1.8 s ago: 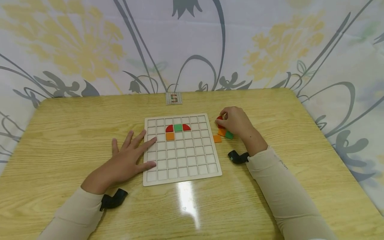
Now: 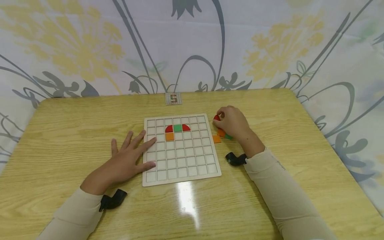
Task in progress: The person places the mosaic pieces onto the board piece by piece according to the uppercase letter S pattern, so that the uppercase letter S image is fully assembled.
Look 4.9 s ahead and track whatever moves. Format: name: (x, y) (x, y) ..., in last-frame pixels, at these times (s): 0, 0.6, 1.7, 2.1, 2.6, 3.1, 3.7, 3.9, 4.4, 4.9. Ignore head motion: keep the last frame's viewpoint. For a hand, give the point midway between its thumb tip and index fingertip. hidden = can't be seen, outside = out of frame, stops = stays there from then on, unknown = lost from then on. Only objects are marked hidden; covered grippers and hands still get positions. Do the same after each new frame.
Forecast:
red quarter-circle tile: (217, 118) (208, 117) (175, 137) (173, 144) stops
right hand: (216, 119) (206, 119) (176, 140) (175, 145) (173, 148) (172, 148) (172, 148) (172, 148) (185, 139) (212, 134)

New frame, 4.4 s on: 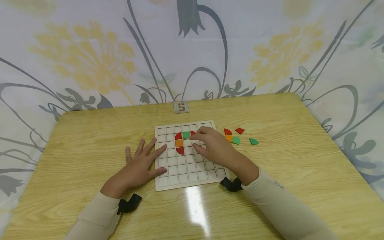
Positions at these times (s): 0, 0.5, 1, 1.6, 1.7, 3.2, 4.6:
orange square tile: (224, 144) (224, 144) (224, 144) (224, 144) (224, 144) (227, 145) (189, 139)
right hand: (193, 144) (219, 139) (225, 143) (223, 145) (223, 145) (227, 146) (190, 141)

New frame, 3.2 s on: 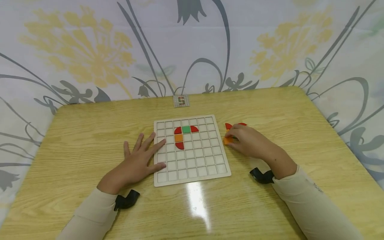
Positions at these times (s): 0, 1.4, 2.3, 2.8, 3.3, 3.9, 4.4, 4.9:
orange square tile: (228, 141) (189, 134) (188, 143) stops
right hand: (228, 142) (190, 136) (187, 144) (189, 144) (189, 145) (202, 135) (218, 126) (229, 122)

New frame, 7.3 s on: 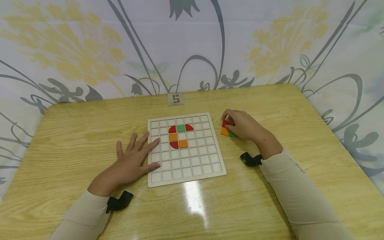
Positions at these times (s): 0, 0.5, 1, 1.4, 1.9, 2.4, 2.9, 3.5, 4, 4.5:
red quarter-circle tile: (226, 123) (225, 123) (221, 122) (216, 123) (208, 126) (199, 125) (191, 127) (192, 140) stops
right hand: (225, 124) (224, 124) (220, 123) (215, 124) (209, 128) (199, 127) (188, 128) (191, 140) stops

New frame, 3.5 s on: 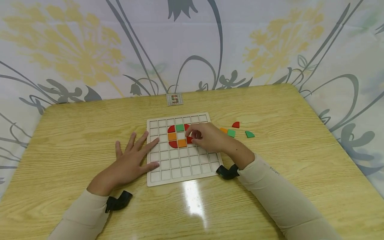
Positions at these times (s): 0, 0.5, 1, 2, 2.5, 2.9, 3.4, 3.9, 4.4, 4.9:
right hand: (190, 140) (190, 142) (190, 142) (191, 143) (191, 142) (198, 134) (220, 132) (227, 131) (226, 135) (225, 137)

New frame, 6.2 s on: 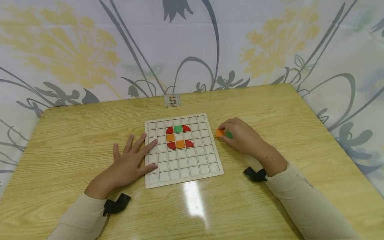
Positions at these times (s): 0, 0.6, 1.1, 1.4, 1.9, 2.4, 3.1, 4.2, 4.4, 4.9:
orange square tile: (219, 133) (205, 136) (195, 142) (192, 150) stops
right hand: (220, 135) (207, 138) (197, 144) (194, 150) (193, 153) (193, 153) (192, 153) (230, 123) (236, 121) (236, 126)

